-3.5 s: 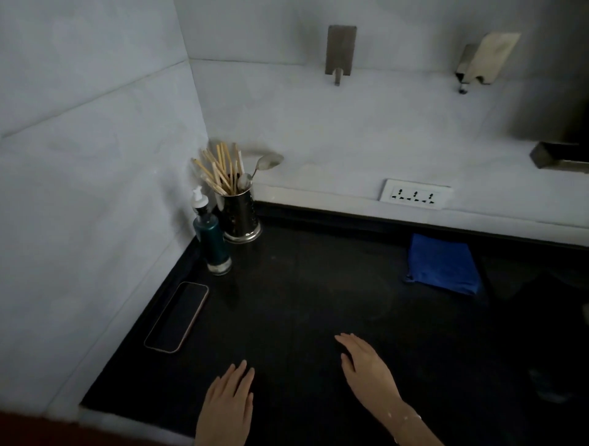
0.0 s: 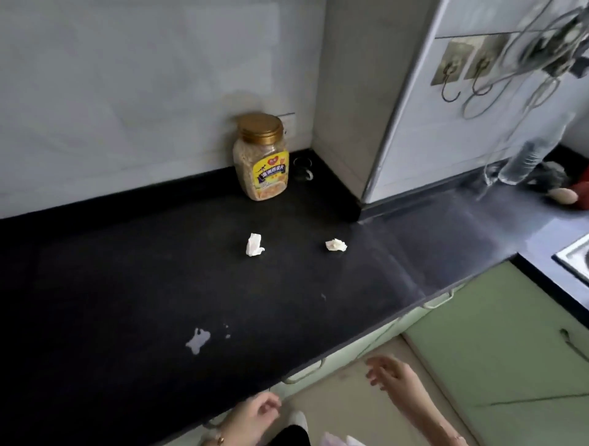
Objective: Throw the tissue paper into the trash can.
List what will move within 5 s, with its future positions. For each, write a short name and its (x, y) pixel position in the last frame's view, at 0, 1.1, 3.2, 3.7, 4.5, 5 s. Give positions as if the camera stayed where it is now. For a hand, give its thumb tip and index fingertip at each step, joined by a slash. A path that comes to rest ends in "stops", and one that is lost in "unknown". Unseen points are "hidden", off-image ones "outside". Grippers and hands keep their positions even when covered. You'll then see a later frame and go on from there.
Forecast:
crumpled white tissue: (254, 245) (251, 259) hidden hidden hidden hidden
crumpled white tissue: (336, 245) (337, 250) hidden outside outside outside
left hand: (281, 414)/(288, 414) (251, 261)/(248, 252) unknown
right hand: (377, 373)/(363, 370) (335, 248)/(337, 252) unknown

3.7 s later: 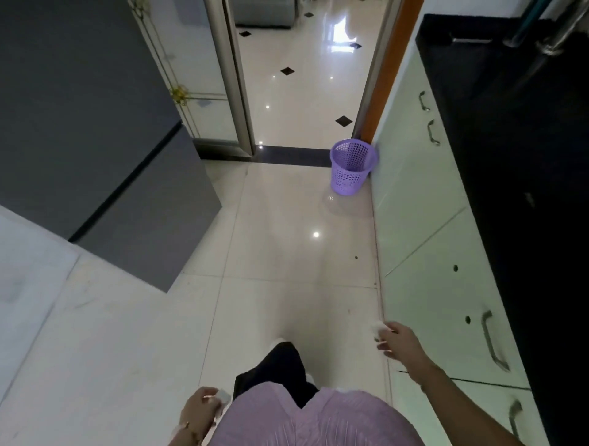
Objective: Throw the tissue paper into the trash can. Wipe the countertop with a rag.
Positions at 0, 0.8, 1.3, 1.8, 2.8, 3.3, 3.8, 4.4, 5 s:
crumpled white tissue: (222, 398) (286, 146) (285, 136) (332, 137) (350, 145) (350, 145) hidden hidden hidden
crumpled white tissue: (379, 329) (376, 246) (377, 159) (359, 177) (348, 180) (348, 180) (348, 180) hidden hidden
left hand: (232, 397)/(226, 400) (288, 129)/(288, 129) (296, 116)/(290, 119) (337, 115)/(336, 116) (336, 92)/(336, 92) unknown
right hand: (376, 328)/(374, 329) (363, 211)/(368, 225) (378, 114)/(376, 113) (365, 132)/(363, 133) (370, 125)/(366, 127) unknown

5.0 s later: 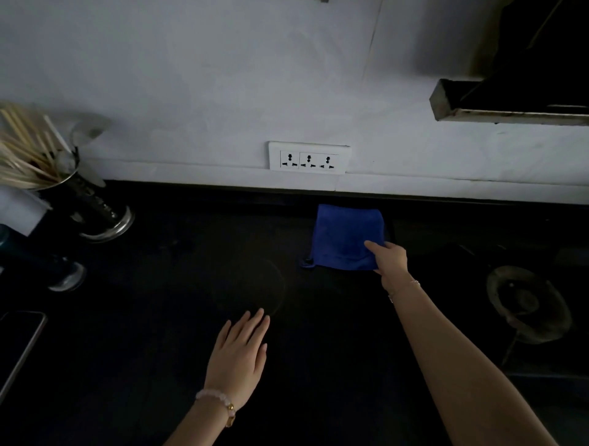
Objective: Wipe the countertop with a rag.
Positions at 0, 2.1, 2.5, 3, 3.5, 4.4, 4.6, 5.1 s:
blue rag: (347, 238) outside outside outside outside outside outside outside

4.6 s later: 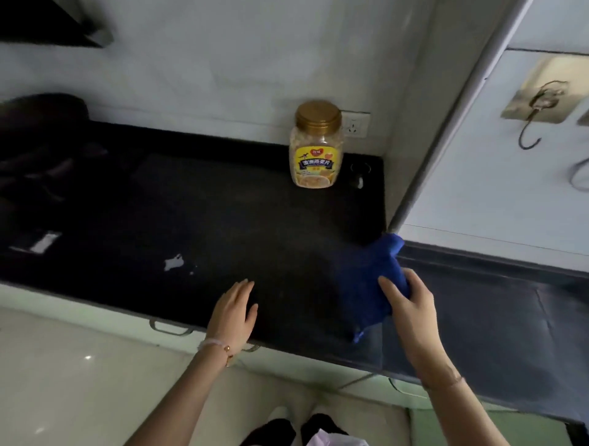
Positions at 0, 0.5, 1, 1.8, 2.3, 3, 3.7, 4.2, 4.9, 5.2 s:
blue rag: (371, 287) (287, 271) (279, 274) (210, 260) (188, 251) (198, 250) (224, 250) (221, 271) (238, 256) (166, 275)
left hand: (257, 301)/(251, 277) (229, 314)/(227, 292) (210, 309)/(210, 288) (149, 299)/(133, 278) (150, 298)/(121, 275) (132, 305)/(111, 280) (110, 289)/(105, 273) (110, 288)/(107, 272) (107, 292)/(106, 281) (73, 342)/(81, 331)
right hand: (380, 279)/(381, 283) (274, 288)/(268, 267) (264, 296)/(260, 271) (199, 281)/(194, 259) (178, 272)/(171, 258) (190, 268)/(187, 257) (213, 266)/(208, 250) (214, 297)/(209, 282) (243, 252)/(241, 256) (170, 258)/(163, 265)

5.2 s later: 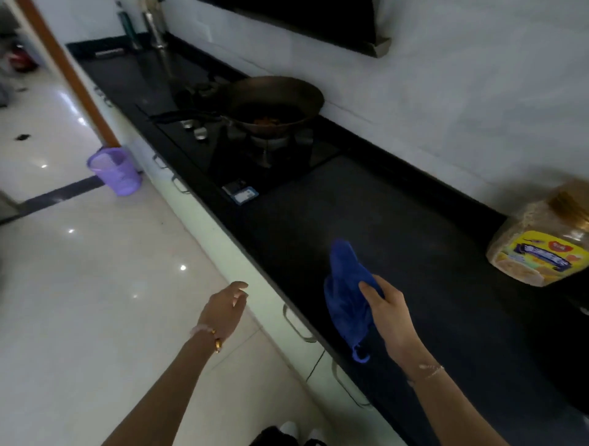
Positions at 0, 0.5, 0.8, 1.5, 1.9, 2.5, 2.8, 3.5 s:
blue rag: (350, 296) (196, 284) (146, 257) (133, 180) (117, 137) (99, 88) (116, 55) (199, 65)
right hand: (360, 283)/(351, 285) (203, 272)/(206, 280) (151, 246)/(153, 253) (137, 174)/(138, 180) unknown

